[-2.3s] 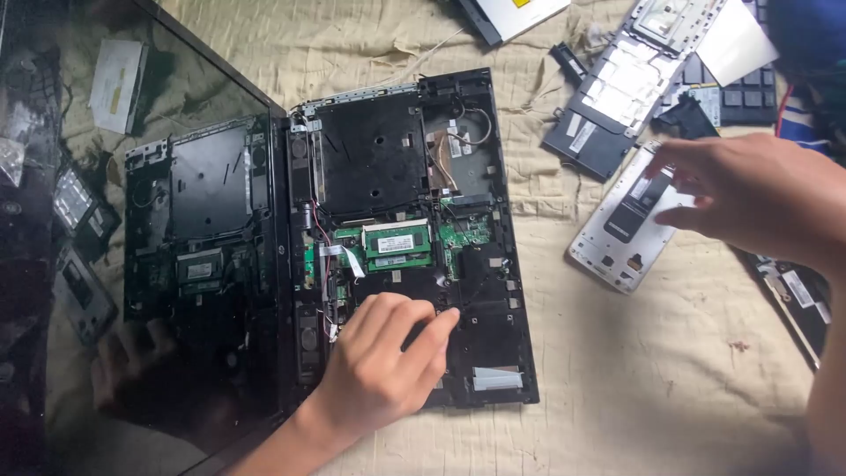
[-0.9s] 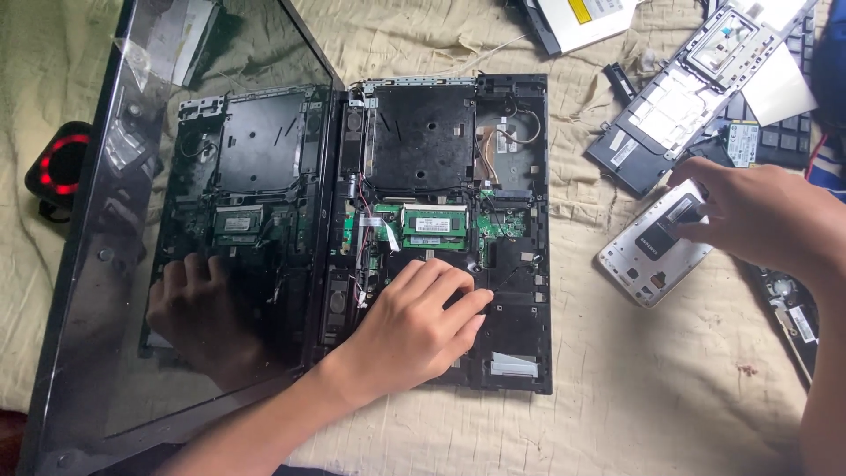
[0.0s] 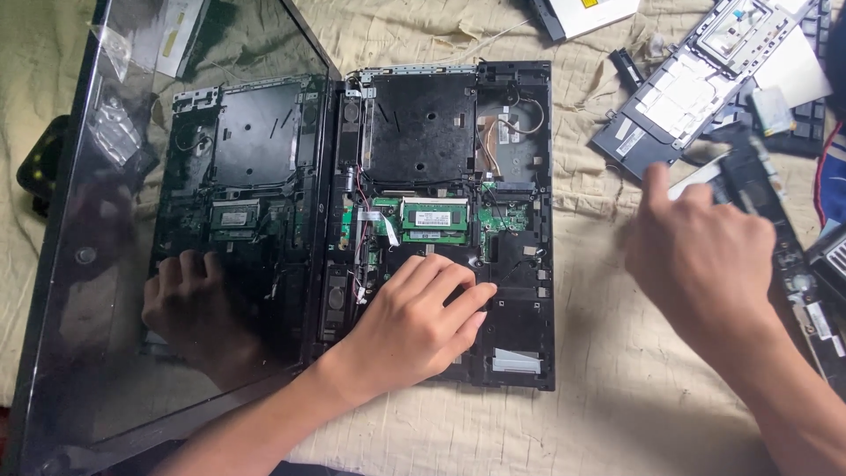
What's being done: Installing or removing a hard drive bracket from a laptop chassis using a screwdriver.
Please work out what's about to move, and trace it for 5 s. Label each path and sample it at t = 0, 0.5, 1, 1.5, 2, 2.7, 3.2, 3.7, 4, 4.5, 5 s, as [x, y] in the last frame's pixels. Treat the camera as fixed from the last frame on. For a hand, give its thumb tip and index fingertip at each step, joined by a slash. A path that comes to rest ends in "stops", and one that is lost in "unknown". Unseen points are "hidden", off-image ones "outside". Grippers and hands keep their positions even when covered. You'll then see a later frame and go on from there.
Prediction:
white Samsung phone frame: [701, 182] [727, 162] [761, 136] [457, 231] [424, 206] [444, 214] [445, 212] [446, 219] [438, 215] stops
long black plastic laptop cover strip: [791, 258] [816, 304] [840, 347] [782, 258] stops
left hand: [478, 309]/[489, 290] [478, 305]/[490, 288] [480, 306]/[490, 285] [442, 282]/[480, 252] [443, 283]/[439, 235] [447, 281]/[462, 256] [453, 284]/[466, 263] [454, 288]/[468, 276] [453, 287]/[465, 275] [448, 279]/[466, 270] [449, 277]/[464, 275]

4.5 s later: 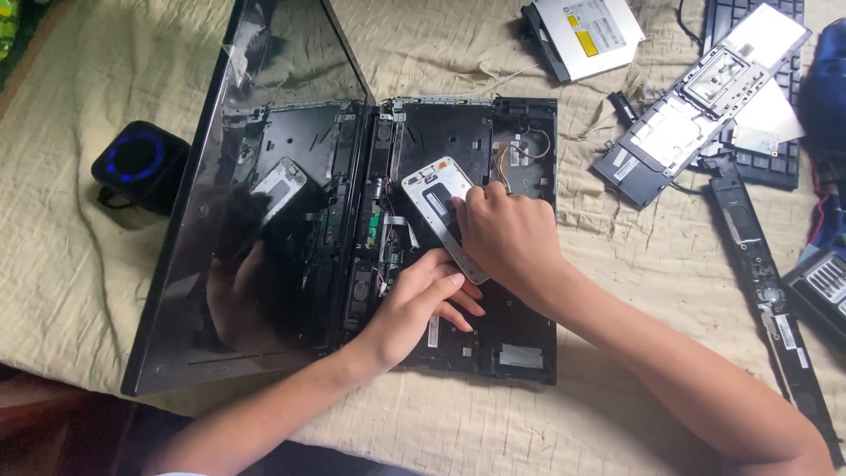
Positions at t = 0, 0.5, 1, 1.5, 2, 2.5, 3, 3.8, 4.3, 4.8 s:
white Samsung phone frame: [452, 219] [455, 222] [457, 222] [443, 223] [445, 197] [459, 208] [480, 188] [482, 194] [470, 209] [469, 210]
small silver screwdriver: hidden hidden hidden hidden [482, 233] [516, 166] [483, 106] hidden hidden hidden
left hand: [462, 276]/[477, 272] [462, 275]/[474, 277] [465, 277]/[481, 275] [451, 285]/[470, 264] [440, 252]/[435, 224] [450, 265]/[447, 232] [517, 354]/[514, 263] [532, 376]/[526, 283] [510, 337]/[499, 254] [511, 345]/[499, 254]
right hand: [458, 201]/[487, 223] [461, 202]/[491, 224] [464, 204]/[487, 228] [458, 202]/[483, 198] [466, 242]/[471, 190] [478, 152]/[474, 158] [464, 129]/[480, 131] [482, 157]/[490, 154] [476, 204]/[514, 205] [469, 193]/[503, 197]

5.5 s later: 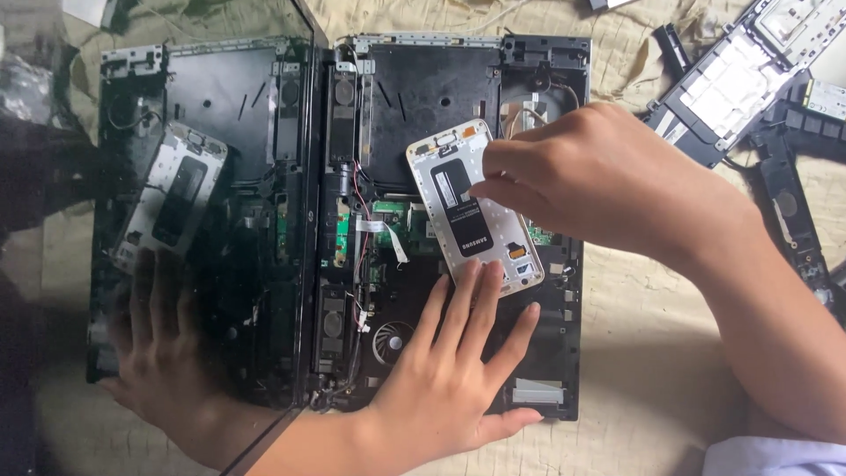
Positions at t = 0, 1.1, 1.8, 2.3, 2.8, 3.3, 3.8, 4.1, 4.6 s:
white Samsung phone frame: [475, 208] [477, 218] [475, 213] [474, 216] [480, 222] stops
right hand: [482, 190]/[526, 198] [483, 191]/[510, 193] [479, 198]/[492, 186] [473, 190]/[441, 163] [481, 200]/[417, 162] [490, 198]/[417, 161] [481, 201]/[470, 165] [495, 196]/[451, 156] [499, 199]/[446, 155]

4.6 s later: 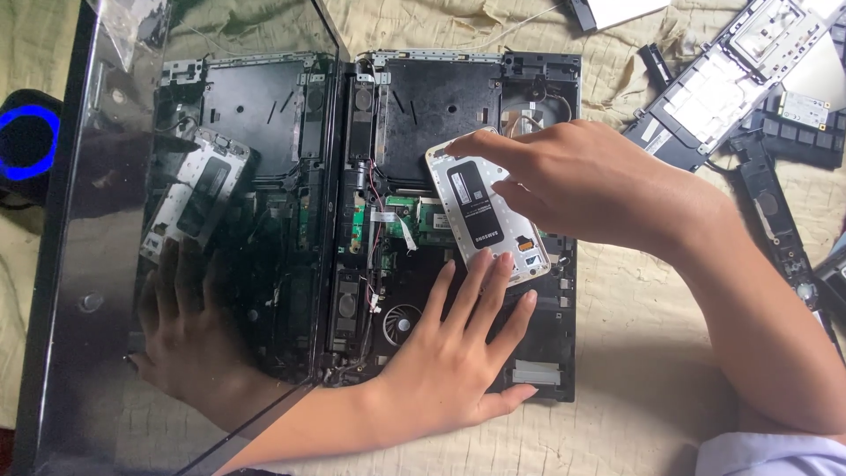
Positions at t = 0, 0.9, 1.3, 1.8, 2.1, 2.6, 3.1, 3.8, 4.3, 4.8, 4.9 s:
right hand: [500, 187]/[453, 150] [488, 184]/[465, 148] [504, 189]/[454, 152] [492, 182]/[473, 167] [500, 185]/[459, 163] [502, 186]/[461, 167] [496, 174]/[453, 148] [487, 174]/[476, 151] [485, 187]/[475, 165] [481, 187]/[466, 155] [478, 181]/[465, 151]

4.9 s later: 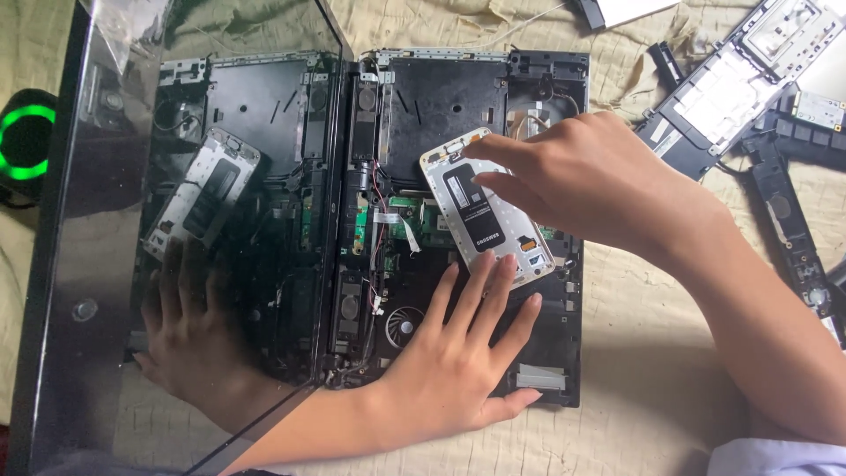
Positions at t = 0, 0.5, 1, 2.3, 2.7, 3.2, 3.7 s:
right hand: [483, 186]/[470, 155] [489, 197]/[467, 166] [494, 195]/[490, 179] [507, 187]/[479, 163] [493, 199]/[486, 169] [495, 190]/[486, 167] [499, 197]/[485, 165]

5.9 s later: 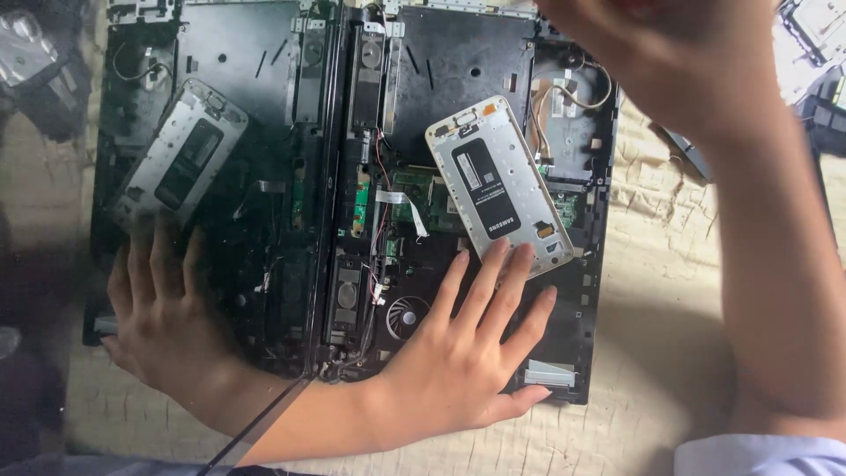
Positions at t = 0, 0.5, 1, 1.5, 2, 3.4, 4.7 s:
small silver screwdriver: hidden [552, 74] [538, 82] hidden hidden [557, 89] [542, 77]

